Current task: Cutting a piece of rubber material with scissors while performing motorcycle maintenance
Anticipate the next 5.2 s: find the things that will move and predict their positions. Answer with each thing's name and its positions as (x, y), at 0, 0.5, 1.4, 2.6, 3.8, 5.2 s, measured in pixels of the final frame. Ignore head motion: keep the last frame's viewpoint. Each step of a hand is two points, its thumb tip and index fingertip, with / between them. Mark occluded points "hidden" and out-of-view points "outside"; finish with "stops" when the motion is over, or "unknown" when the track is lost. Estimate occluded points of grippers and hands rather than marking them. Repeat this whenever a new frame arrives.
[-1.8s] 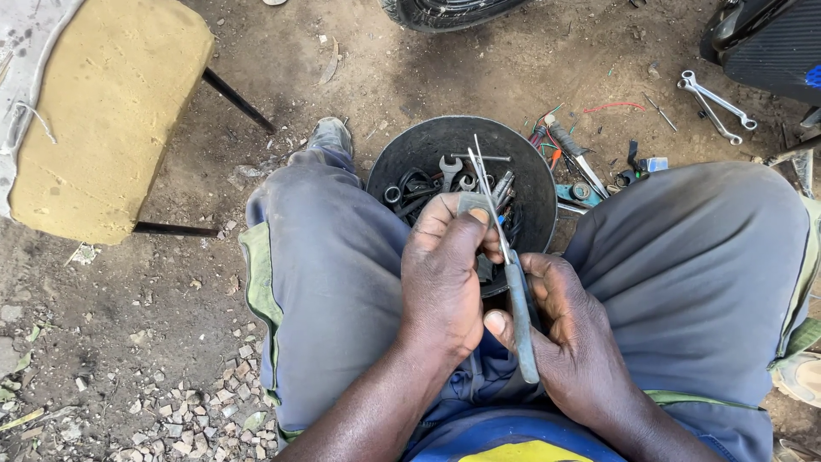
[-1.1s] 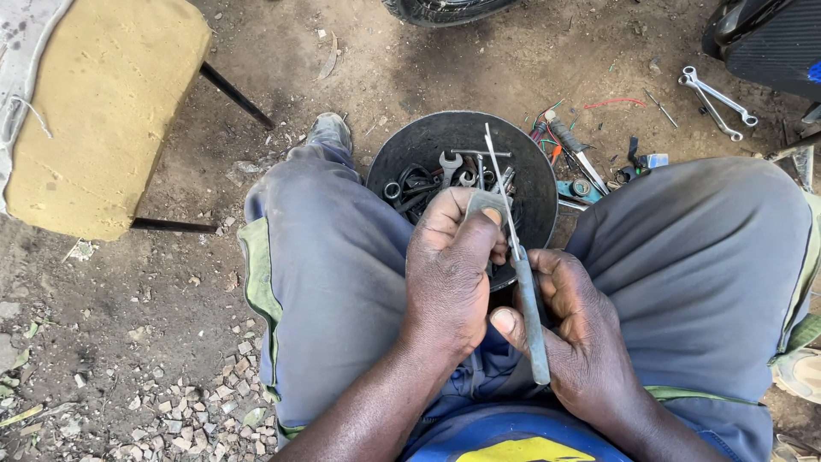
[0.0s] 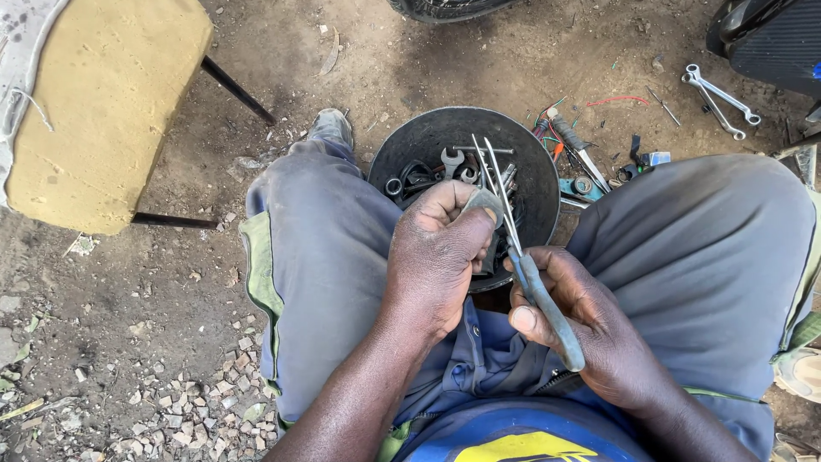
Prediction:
small gray rubber piece: (485, 204) (483, 202) (479, 206) (481, 220) (488, 210) (496, 206)
left hand: (488, 214)/(489, 221) (485, 217)/(487, 220) (479, 222)/(477, 225) (480, 234)/(478, 235) (489, 217)/(483, 228) (490, 209)/(494, 215)

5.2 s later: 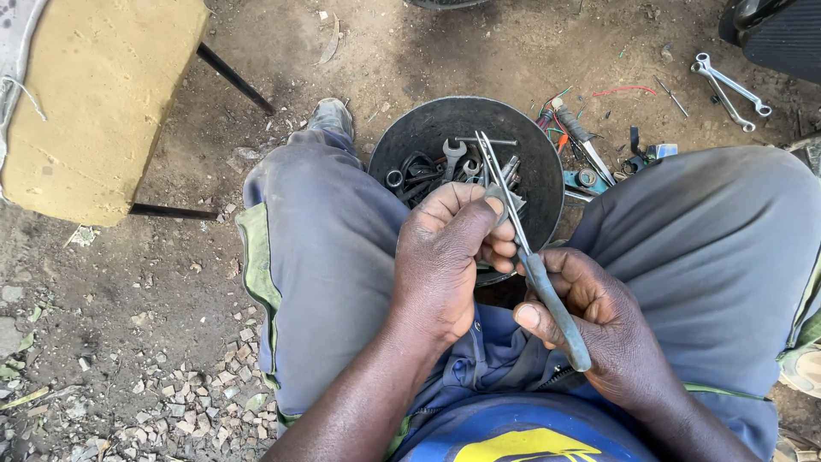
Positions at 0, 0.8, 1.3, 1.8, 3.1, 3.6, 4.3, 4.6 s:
blue-handled scissors: (527, 253) (523, 256) (527, 253) (527, 251) (527, 259) (534, 250) (541, 249) (543, 247)
small gray rubber piece: (500, 200) (497, 213) (498, 209) (499, 202) (498, 222) (503, 208) stops
left hand: (494, 204)/(498, 210) (494, 216)/(487, 223) (491, 208)/(492, 208) (495, 205)/(495, 211) (494, 224)/(491, 229) (496, 207)/(497, 213) (513, 220)/(506, 194) (510, 220)/(505, 189)
right hand: (520, 315)/(516, 276) (522, 323)/(524, 274) (519, 315)/(521, 278) (517, 314)/(519, 272) (525, 322)/(524, 275) (521, 313)/(535, 264) stops

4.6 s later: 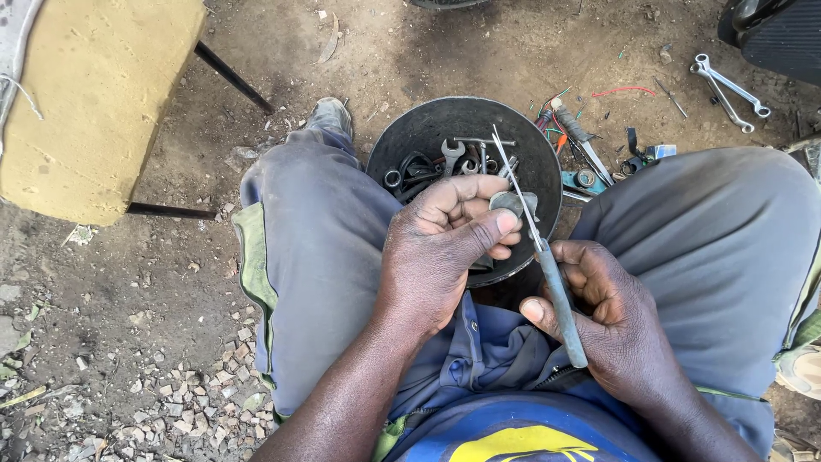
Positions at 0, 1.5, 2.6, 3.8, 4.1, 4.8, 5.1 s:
blue-handled scissors: (541, 246) (537, 253) (605, 238) (533, 204) (595, 152) (549, 167) (524, 202)
small gray rubber piece: (508, 205) (513, 216) (507, 213) (538, 282) (525, 232) (539, 250) (538, 272)
left hand: (509, 219)/(504, 189) (508, 216)/(512, 228) (503, 219)/(511, 211) (538, 280)/(536, 277) (519, 234)/(517, 233) (542, 257)/(533, 261) (537, 274)/(533, 281)
right hand: (527, 310)/(537, 258) (519, 316)/(547, 257) (571, 316)/(582, 257) (542, 277)/(532, 228) (557, 235)/(560, 186) (548, 248)/(538, 198) (536, 264)/(527, 219)

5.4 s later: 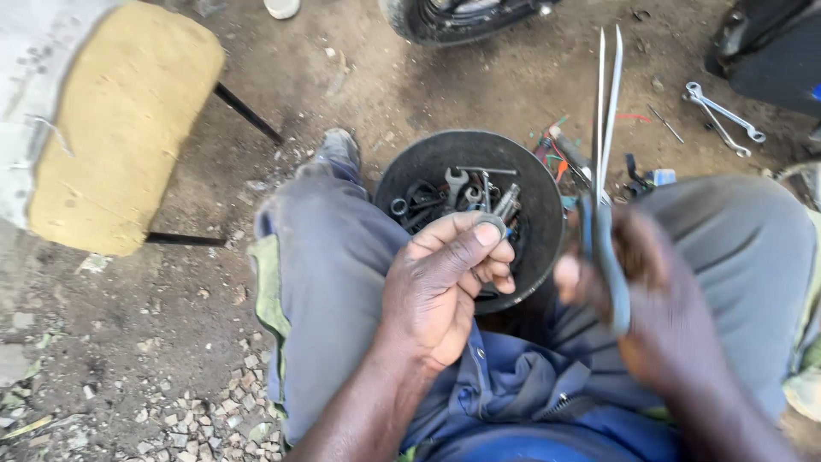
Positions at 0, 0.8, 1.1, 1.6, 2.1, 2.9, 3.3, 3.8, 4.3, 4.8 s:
blue-handled scissors: (599, 195) (516, 270) (517, 267) (514, 266) (514, 265) (521, 271) (525, 276) (531, 284) (538, 290) (542, 290)
small gray rubber piece: (491, 226) (481, 220) (484, 219) (478, 215) (479, 217) (483, 230) (487, 235) (496, 252) (497, 247) (499, 241)
left hand: (495, 236)/(499, 235) (487, 228)/(489, 224) (489, 227)/(493, 225) (484, 224)/(490, 223) (485, 227)/(490, 228) (488, 238)/(491, 239) (494, 242)/(494, 244) (495, 261)/(500, 255) (497, 278)/(499, 262) (503, 271)/(503, 265)
right hand: (553, 279)/(565, 232) (498, 332)/(535, 273) (498, 329)/(534, 273) (497, 324)/(534, 273) (498, 323)/(534, 276) (504, 335)/(542, 278) (512, 335)/(551, 280) (518, 350)/(554, 287) (530, 364)/(562, 292) (536, 353)/(569, 296)

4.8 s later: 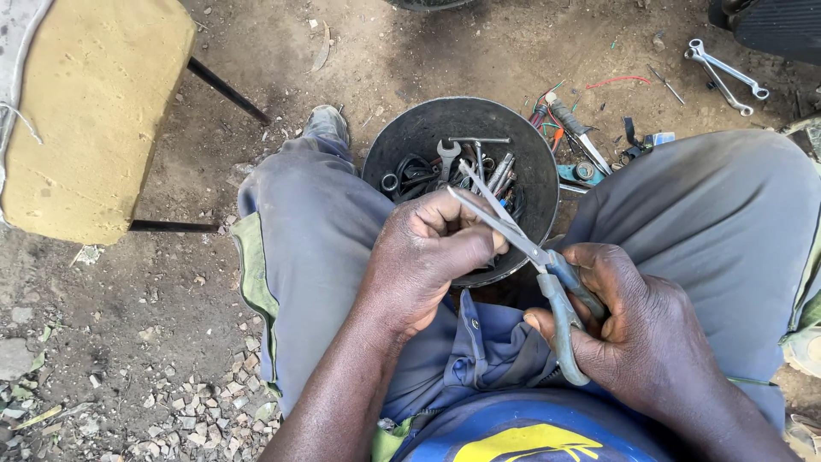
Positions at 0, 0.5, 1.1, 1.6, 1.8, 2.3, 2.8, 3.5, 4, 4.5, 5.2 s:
blue-handled scissors: (540, 259) (533, 254) (543, 261) (554, 272) (552, 273) (548, 259) (554, 263) (550, 262) stops
small gray rubber piece: (493, 209) (494, 204) (505, 220) (513, 225) (516, 227) (509, 214) (516, 232) (516, 227) (520, 234) (514, 234) (512, 218)
left hand: (498, 241)/(497, 234) (496, 208)/(496, 212) (510, 227)/(509, 230) (524, 243)/(514, 247) (517, 233)/(515, 236) (513, 224)/(514, 221) (516, 241)/(519, 240) (511, 234)/(510, 235) (522, 235)/(519, 238) (512, 244)/(511, 237) (513, 223)/(515, 229)
right hand: (535, 324)/(569, 264) (520, 324)/(544, 267) (524, 331)/(563, 267) (537, 345)/(576, 278) (537, 343)/(554, 289) (527, 325)/(568, 269) (535, 333)/(584, 267) (536, 336)/(564, 276) (532, 332)/(576, 258) (535, 334)/(578, 269) (533, 335)/(562, 275)

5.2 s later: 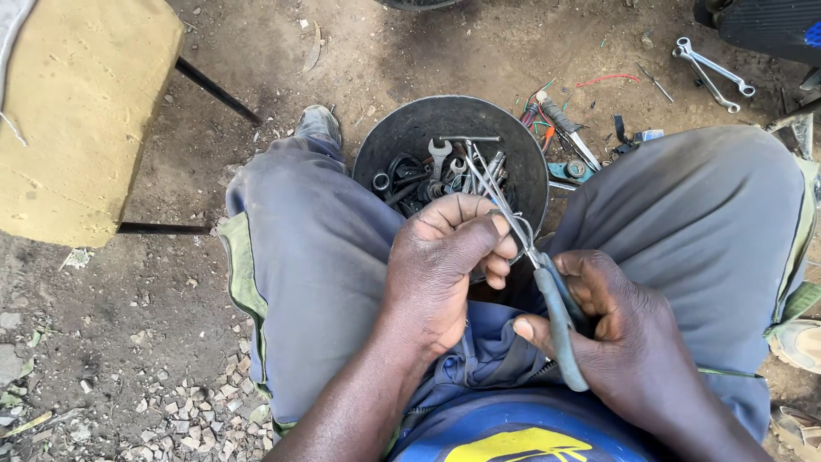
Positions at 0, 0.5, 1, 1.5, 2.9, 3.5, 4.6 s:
blue-handled scissors: (536, 259) (539, 259) (558, 265) (547, 271) (603, 226) (619, 170) (574, 198)
small gray rubber piece: (499, 216) (506, 230) (510, 235) hidden (541, 273) (546, 237) (494, 200)
left hand: (501, 221)/(503, 226) (508, 238)/(505, 241) (508, 239)/(512, 228) (506, 242)/(510, 238) (540, 279)/(536, 285) (496, 207)/(528, 231) (493, 211)/(495, 203)
right hand: (522, 332)/(551, 272) (522, 330)/(567, 267) (541, 342)/(578, 267) (526, 345)/(572, 272) (559, 293)/(583, 219) (560, 242)/(576, 199) (537, 285)/(564, 223)

